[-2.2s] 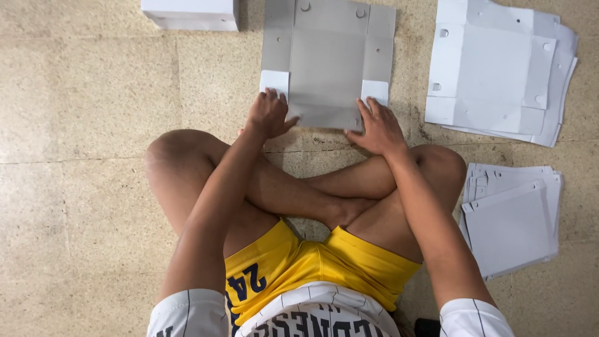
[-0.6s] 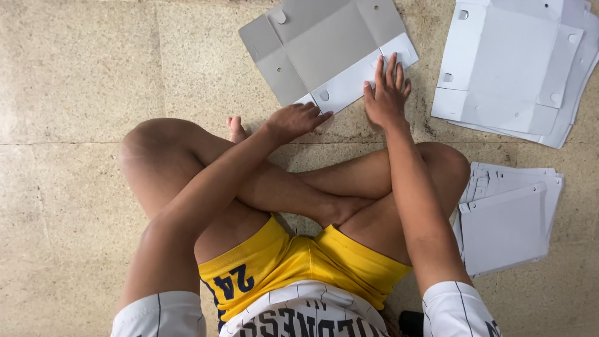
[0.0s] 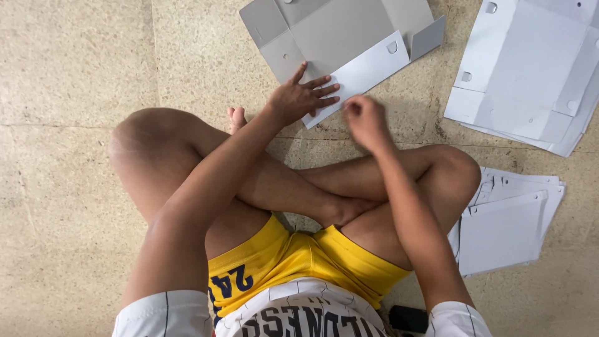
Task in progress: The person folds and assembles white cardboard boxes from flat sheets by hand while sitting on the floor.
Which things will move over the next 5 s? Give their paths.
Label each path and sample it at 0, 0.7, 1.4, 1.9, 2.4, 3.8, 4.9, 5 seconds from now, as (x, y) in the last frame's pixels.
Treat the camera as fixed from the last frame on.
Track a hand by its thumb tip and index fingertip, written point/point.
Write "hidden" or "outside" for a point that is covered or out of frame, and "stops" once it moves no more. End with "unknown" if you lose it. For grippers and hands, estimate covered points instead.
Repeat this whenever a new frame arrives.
white and gray cardboard box blank: (337, 39) (338, 36) (337, 36) (337, 39) (335, 40) (336, 26) (350, 21) (349, 17)
left hand: (313, 117)/(339, 100) (316, 118)/(338, 102) (312, 117)/(335, 103) (303, 116)/(326, 110) (301, 120)/(325, 111) (313, 112)/(325, 75) (350, 104)/(359, 83) (349, 104)/(357, 83)
right hand: (345, 110)/(342, 108) (337, 113)/(334, 116) (399, 67)/(395, 68) (402, 80)/(404, 82) (420, 66)/(419, 69) (379, 99)/(411, 81) (360, 101)/(361, 104) (360, 97)/(359, 103)

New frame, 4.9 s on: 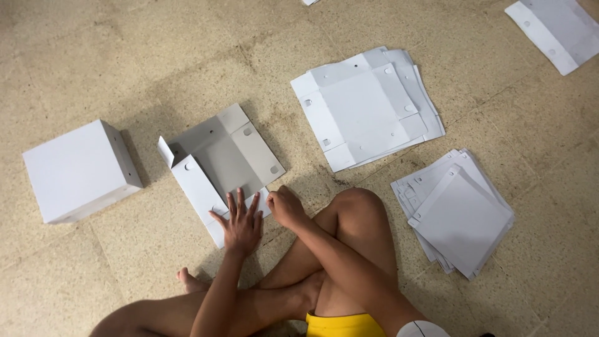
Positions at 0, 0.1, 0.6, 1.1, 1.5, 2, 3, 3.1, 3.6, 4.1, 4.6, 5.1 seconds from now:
white and gray cardboard box blank: (226, 168) (224, 167) (224, 168) (224, 169) (223, 169) (221, 169) (215, 178) (215, 177) (220, 176) (221, 173) (221, 176) (211, 176)
left hand: (262, 211)/(259, 194) (261, 211)/(259, 195) (260, 212)/(259, 195) (261, 212)/(259, 195) (260, 211)/(258, 194) (261, 211)/(259, 195) (262, 210)/(250, 190) stops
right hand: (269, 203)/(272, 205) (267, 201)/(270, 205) (269, 197)/(275, 203) (265, 188)/(269, 191) (272, 187)/(281, 170) (264, 184)/(268, 164) (255, 201)/(246, 188) (257, 197)/(249, 184) (270, 184)/(273, 183) (253, 156)/(254, 155) (246, 155)/(248, 154) (246, 184)/(237, 159)

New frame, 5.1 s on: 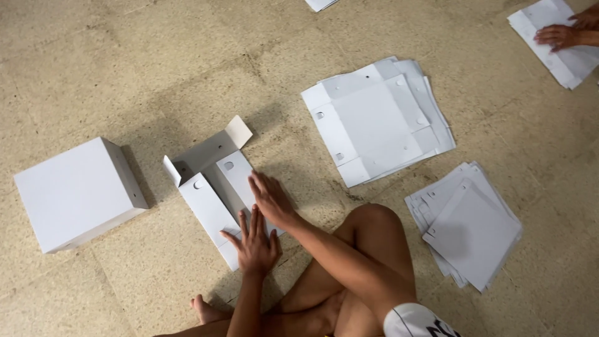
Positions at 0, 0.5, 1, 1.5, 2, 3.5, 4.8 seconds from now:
white and gray cardboard box blank: (221, 195) (224, 201) (228, 205) (226, 202) (224, 211) (235, 211) (241, 216)
left hand: (275, 232)/(260, 208) (274, 236)/(263, 214) (242, 239)/(238, 212) (240, 221)/(215, 203) (252, 229)/(230, 208) (255, 237)/(259, 214) (228, 198)/(226, 185)
right hand: (257, 201)/(248, 176) (283, 236)/(274, 218) (285, 235)/(275, 215) (279, 229)/(265, 206) (276, 230)/(261, 210) (256, 189)/(251, 164) (262, 194)/(243, 173)

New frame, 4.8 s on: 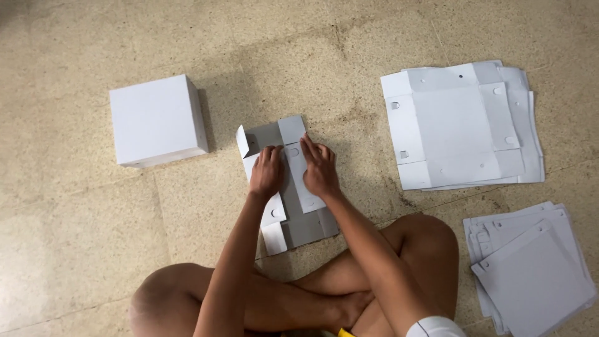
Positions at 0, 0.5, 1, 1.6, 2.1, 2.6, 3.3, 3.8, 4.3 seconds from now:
left hand: (280, 163)/(281, 149) (295, 166)/(298, 141) (297, 165)/(299, 140) (296, 163)/(298, 139) (297, 165)/(304, 148) (244, 175)/(224, 158) (273, 160)/(258, 139) (231, 215)/(209, 184) (267, 216)/(260, 195)
right hand: (313, 169)/(302, 142) (315, 165)/(300, 140) (309, 138)/(312, 137) (303, 117)/(306, 119) (347, 184)/(349, 172) (324, 170)/(320, 144) (290, 154)/(289, 131) (367, 196)/(370, 172) (336, 212)/(325, 185)

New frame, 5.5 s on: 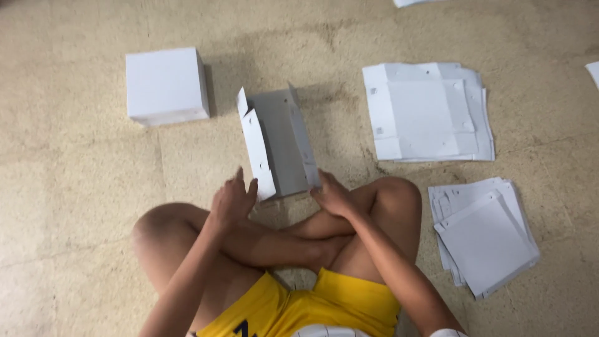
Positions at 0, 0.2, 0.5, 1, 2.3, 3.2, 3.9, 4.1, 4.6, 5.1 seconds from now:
left hand: (260, 182)/(239, 171) (267, 176)/(241, 165) (278, 176)/(252, 157) (266, 174)/(256, 166) (269, 173)/(258, 166) (249, 171)/(237, 166) (267, 203)/(261, 191) (260, 195)/(260, 191) (257, 179)/(256, 176) (252, 180)/(256, 165)
right hand: (303, 191)/(317, 168) (295, 190)/(316, 161) (295, 172)/(308, 151) (298, 169)/(305, 153) (302, 168)/(308, 153) (304, 173)/(310, 162) (301, 188)/(302, 166) (304, 181)/(300, 161) (297, 177)/(298, 160) (290, 185)/(286, 171)

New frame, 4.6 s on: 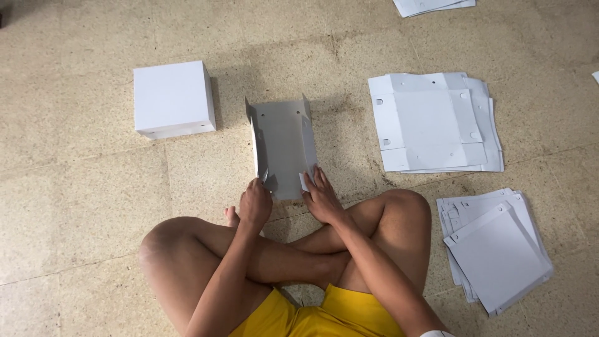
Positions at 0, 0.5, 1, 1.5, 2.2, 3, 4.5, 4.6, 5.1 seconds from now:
white and gray cardboard box blank: (283, 152) (286, 156) (285, 156) (289, 166) (295, 153) (286, 155) (279, 158) stops
left hand: (262, 192)/(262, 188) (257, 193)/(261, 178) (260, 192)/(258, 173) (248, 192)/(248, 184) (291, 207)/(294, 203) (272, 210)/(278, 195) (268, 204)/(272, 196) stops
right hand: (303, 191)/(304, 173) (296, 198)/(292, 184) (302, 188)/(303, 169) (315, 190)/(321, 174) (302, 188)/(319, 179) (325, 179)/(352, 162) (322, 173)/(321, 171) (321, 173)/(323, 172) (318, 176)/(323, 174)

